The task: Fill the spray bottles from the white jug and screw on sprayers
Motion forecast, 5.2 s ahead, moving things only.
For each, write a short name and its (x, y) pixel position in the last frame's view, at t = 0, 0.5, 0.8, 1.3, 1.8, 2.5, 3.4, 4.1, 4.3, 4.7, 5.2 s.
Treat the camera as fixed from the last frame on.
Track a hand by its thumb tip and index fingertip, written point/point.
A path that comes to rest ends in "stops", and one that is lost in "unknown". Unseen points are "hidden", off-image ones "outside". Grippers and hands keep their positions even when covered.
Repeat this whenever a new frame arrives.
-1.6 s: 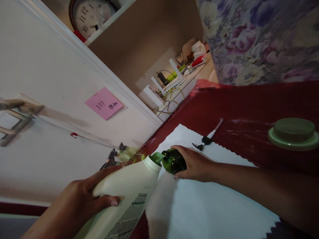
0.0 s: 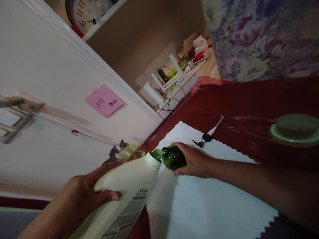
white detergent jug: (123, 194) (122, 196) (122, 196) (122, 197) (122, 196) (123, 198) (124, 185) (135, 182) stops
dark green round bottle: (173, 158) (174, 158) (174, 158) (174, 158) (174, 158) (175, 158) (180, 159) (182, 159) (184, 158) (183, 156) (181, 126)
left hand: (121, 187)/(119, 165) (122, 187)/(119, 164) (122, 187)/(119, 164) (122, 187)/(119, 164) (123, 186)/(119, 164) (123, 190)/(121, 167) (115, 184)/(103, 170) (125, 186)/(113, 180) (125, 187)/(115, 180) (126, 188)/(129, 188) (126, 188)/(130, 189)
right hand: (177, 173)/(169, 147) (177, 173)/(170, 146) (177, 173)/(170, 147) (177, 173)/(170, 147) (177, 173)/(169, 146) (177, 172)/(170, 146) (178, 172)/(172, 147) (179, 173)/(174, 147) (180, 172)/(175, 147) (176, 171)/(174, 144) (171, 136)/(173, 114)

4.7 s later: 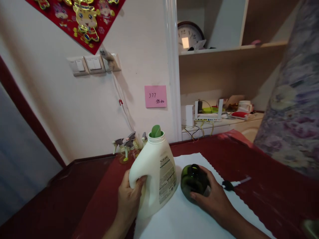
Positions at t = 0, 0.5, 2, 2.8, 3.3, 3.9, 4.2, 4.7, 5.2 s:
white detergent jug: (155, 174) (155, 175) (154, 174) (144, 162) stops
dark green round bottle: (194, 183) (211, 155) hidden (214, 148) stops
black pump head with tube: (228, 186) (228, 186) (228, 186) (219, 182) (222, 147) (225, 116) (217, 124) (215, 134) (215, 136)
left hand: (145, 174)/(140, 175) (144, 173)/(139, 176) (143, 173)/(139, 177) (135, 180)/(120, 167) unknown
right hand: (191, 191)/(197, 167) (206, 159)/(214, 142) unknown

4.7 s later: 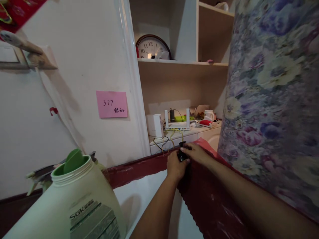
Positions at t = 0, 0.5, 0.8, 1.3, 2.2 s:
right hand: (178, 148)/(178, 147) (179, 152)/(179, 149) (178, 151)/(179, 150) (180, 151)/(180, 150) (242, 174)/(233, 167)

